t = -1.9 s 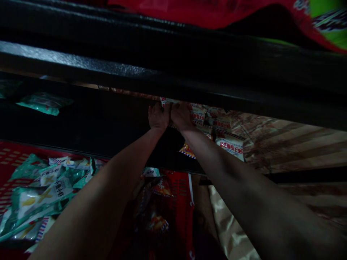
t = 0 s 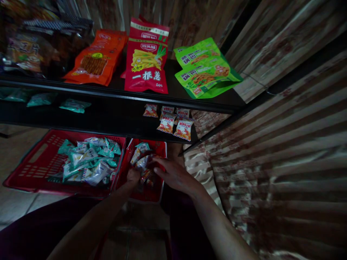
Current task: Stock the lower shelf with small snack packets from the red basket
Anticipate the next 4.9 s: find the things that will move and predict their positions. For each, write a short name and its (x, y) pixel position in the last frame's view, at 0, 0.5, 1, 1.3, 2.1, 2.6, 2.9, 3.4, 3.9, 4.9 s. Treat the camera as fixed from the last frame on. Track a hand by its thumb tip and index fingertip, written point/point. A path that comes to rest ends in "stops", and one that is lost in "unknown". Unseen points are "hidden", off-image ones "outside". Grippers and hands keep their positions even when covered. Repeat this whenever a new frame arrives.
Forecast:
white and orange small snack packet: (138, 164) (138, 150) (135, 163) (134, 166) (137, 170) (124, 156) (126, 158) (122, 149) (119, 146) (121, 146)
right hand: (155, 168)/(149, 160) (153, 148)/(154, 145) (147, 154)/(146, 145) (145, 152)/(144, 150) (145, 145)/(146, 146) (150, 141)/(149, 143) (146, 145)/(147, 146) (140, 144)/(138, 151) (128, 160)/(129, 155) (131, 156)/(132, 154)

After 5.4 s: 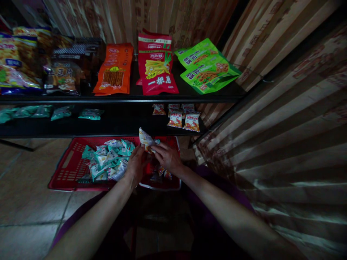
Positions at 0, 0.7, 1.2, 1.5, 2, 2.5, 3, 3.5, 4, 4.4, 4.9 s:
white and orange small snack packet: (146, 140) (134, 146) (136, 146) (137, 148) (137, 146) (138, 153) (138, 152) stops
left hand: (145, 146)/(144, 146) (123, 142)/(127, 142) (123, 140)/(128, 142) (122, 141)/(126, 140) (121, 142)/(124, 140) (125, 142)/(124, 142) (123, 140)/(121, 142) (125, 140)/(123, 142) (126, 142)/(125, 143) (130, 147)/(128, 147) (128, 149)/(128, 147)
right hand: (155, 153)/(149, 148) (146, 164)/(145, 154) (143, 159)/(144, 160) (143, 163)/(144, 163) (151, 152)/(152, 153) (153, 153)/(153, 154) (152, 153)/(152, 154) (154, 150)/(155, 151) (157, 149)/(158, 150) (160, 147)/(161, 146) (160, 153)/(154, 152)

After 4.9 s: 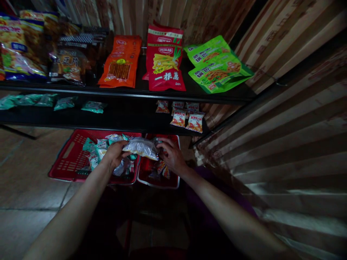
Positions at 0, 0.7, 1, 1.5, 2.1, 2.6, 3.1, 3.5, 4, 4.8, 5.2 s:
white and orange small snack packet: (142, 148) (148, 140) (143, 143) (144, 144) (147, 142) (149, 138) (151, 138) (154, 141) (148, 146) stops
left hand: (129, 144)/(129, 142) (130, 139)/(129, 138) (128, 138)/(126, 138) (127, 138)/(125, 138) (134, 140)/(136, 140) (146, 150)/(147, 148) (148, 153)/(148, 148) (154, 156)/(154, 150) (144, 143)/(146, 142) (143, 142)/(144, 141) (144, 139)/(146, 140)
right hand: (161, 151)/(156, 149) (157, 150)/(157, 148) (157, 148)/(158, 148) (160, 146)/(162, 147) (159, 147)/(164, 150) (159, 146)/(163, 148) (162, 140)/(161, 140) (160, 142)/(160, 141) (153, 148)/(153, 142) stops

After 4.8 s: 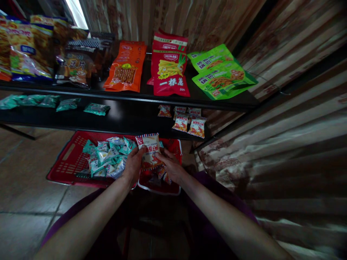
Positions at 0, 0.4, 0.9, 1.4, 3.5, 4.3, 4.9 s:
white and orange small snack packet: (149, 150) (151, 150) (161, 148) (167, 147) (170, 114) stops
left hand: (146, 146)/(147, 146) (147, 144)/(149, 145) (154, 142)/(154, 144) (162, 151)/(161, 150) (165, 117)/(164, 114) unknown
right hand: (156, 153)/(156, 147) (158, 153)/(157, 148) (163, 151)/(164, 149) (166, 152)/(167, 150) (169, 122)/(172, 116) (167, 125)/(170, 118) (171, 118)/(173, 112)

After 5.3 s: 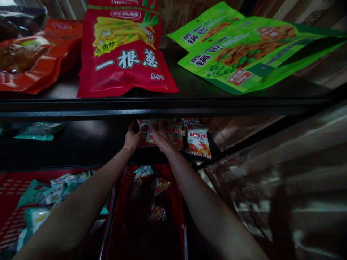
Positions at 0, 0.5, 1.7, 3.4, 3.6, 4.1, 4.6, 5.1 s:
white and orange small snack packet: (146, 134) (146, 134) (147, 133) (146, 142) stops
white and orange small snack packet: (157, 214) (157, 214) (157, 214) (145, 209) (138, 192) (140, 193) (139, 205) (145, 212)
left hand: (144, 127)/(135, 123) (145, 126)/(142, 123) (145, 131)/(141, 127) (146, 241)/(144, 226) (142, 227)/(141, 215) (140, 209)/(137, 202) (142, 221)/(140, 216) outside
right hand: (152, 123)/(152, 118) (150, 123)/(151, 121) (151, 128)/(152, 120) outside outside/(157, 246) outside/(155, 247) outside/(155, 236) (162, 226)/(150, 225)

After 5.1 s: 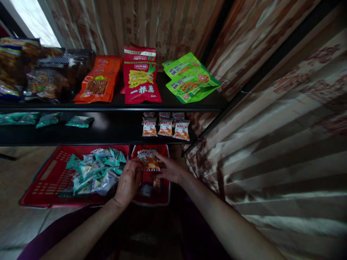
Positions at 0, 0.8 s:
white and orange small snack packet: (148, 160) (137, 163)
left hand: (138, 169)/(142, 168) (125, 154)/(123, 155)
right hand: (155, 153)/(150, 157) (142, 167)/(141, 155)

